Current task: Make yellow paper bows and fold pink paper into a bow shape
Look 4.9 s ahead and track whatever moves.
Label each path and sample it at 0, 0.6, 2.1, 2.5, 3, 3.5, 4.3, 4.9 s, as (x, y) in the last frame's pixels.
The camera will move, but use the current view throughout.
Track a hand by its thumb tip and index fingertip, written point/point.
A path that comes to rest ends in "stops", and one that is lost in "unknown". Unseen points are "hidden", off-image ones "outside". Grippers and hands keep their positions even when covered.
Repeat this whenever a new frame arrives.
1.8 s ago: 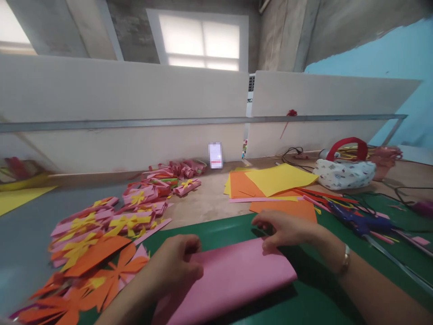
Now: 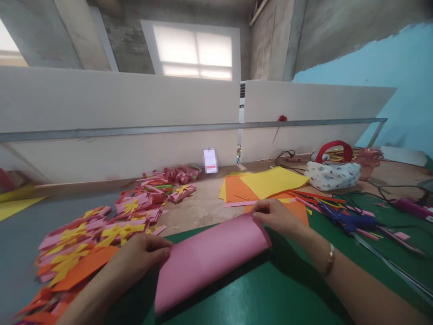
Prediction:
folded pink paper sheet: (211, 258) (217, 260) (221, 263) (224, 261) (230, 260) (229, 261) (226, 266) (219, 267)
left hand: (172, 251)/(174, 256) (173, 256)/(177, 260) (186, 262)/(195, 259) (216, 251)/(206, 254) (226, 246)/(213, 247) (224, 277)/(207, 268) (240, 292)/(217, 256) outside/(223, 281)
right hand: (255, 217)/(252, 219) (256, 217)/(252, 220) (254, 228)/(250, 230) (251, 234)/(248, 234) (250, 231)/(248, 234) (251, 231)/(250, 232) (251, 232)/(250, 233) (234, 288)/(226, 268)

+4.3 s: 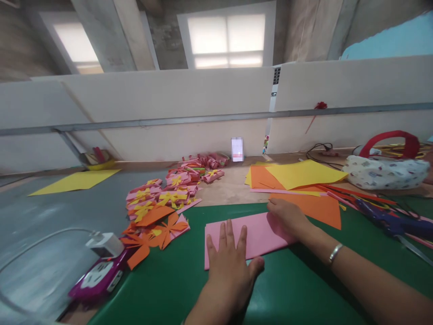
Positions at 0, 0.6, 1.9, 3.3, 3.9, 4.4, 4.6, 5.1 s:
folded pink paper sheet: (250, 237) (245, 234) (259, 202) (273, 281) (270, 282) (256, 273) (258, 273) (265, 265)
left hand: (262, 255)/(243, 227) (264, 284)/(248, 245) (239, 222)/(245, 230) (219, 242)/(219, 240) (216, 242)/(215, 239) (206, 236)/(204, 237) (209, 236)/(205, 238) (222, 251)/(221, 258)
right hand: (275, 215)/(273, 216) (257, 251)/(251, 237) (298, 199)/(291, 177) (297, 255)/(305, 268) (305, 255)/(307, 263) (314, 244)/(318, 251) (314, 238)/(319, 247) (296, 212)/(302, 222)

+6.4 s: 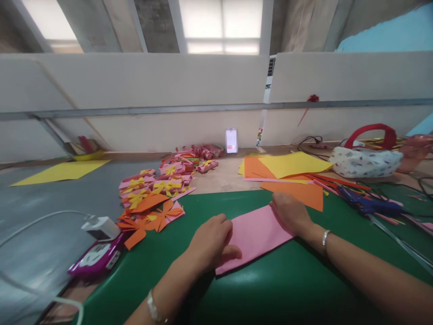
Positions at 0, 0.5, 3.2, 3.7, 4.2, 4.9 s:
folded pink paper sheet: (256, 235) (253, 238) (253, 237) (239, 207) (250, 190) (256, 193)
left hand: (241, 257)/(228, 243) (233, 293)/(226, 250) unknown
right hand: (273, 203)/(276, 205) (273, 203)/(276, 205) (275, 206)/(275, 205) (277, 177)/(275, 166) (263, 185)/(262, 188) (273, 176)/(271, 179)

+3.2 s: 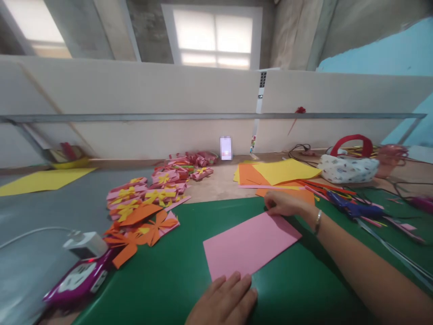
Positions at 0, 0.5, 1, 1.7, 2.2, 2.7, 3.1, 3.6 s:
folded pink paper sheet: (250, 246) (237, 216) (247, 198) (252, 200) (252, 186) (239, 199) (224, 184) (239, 181)
right hand: (271, 213)/(271, 212) (272, 185)/(270, 173) (259, 192)/(258, 195) (268, 183)/(267, 186) (257, 199)/(259, 202) (256, 208)/(249, 209) (243, 204)/(241, 215) (263, 194)/(263, 203)

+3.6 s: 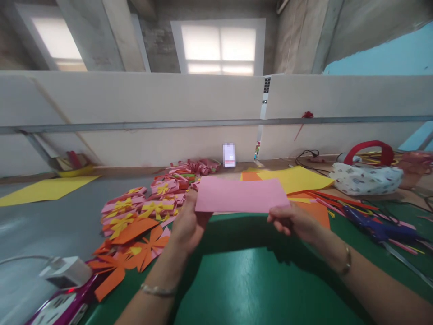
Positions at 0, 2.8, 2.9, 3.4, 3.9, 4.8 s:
folded pink paper sheet: (242, 196) hidden (189, 199) (176, 210) (189, 214) (177, 214)
small thread snips: hidden outside outside (307, 172) (251, 203) (244, 210)
right hand: (270, 211)/(270, 222) outside outside (316, 186)/(306, 187) (242, 216)/(250, 223) (247, 213)/(240, 221)

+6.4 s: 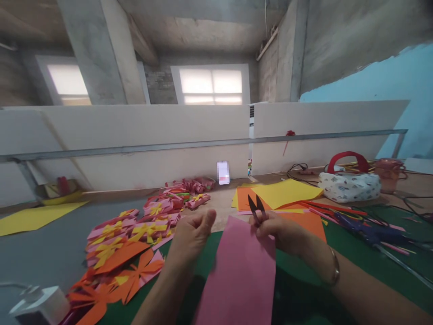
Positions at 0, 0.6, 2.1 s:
folded pink paper sheet: (240, 275) (230, 272) (220, 278)
small thread snips: (258, 210) (246, 215) (250, 229)
left hand: (220, 209)/(210, 236) (235, 232)/(235, 232) (227, 231)/(228, 236)
right hand: (261, 239)/(257, 230) (250, 214)/(249, 230) (252, 231)/(269, 240)

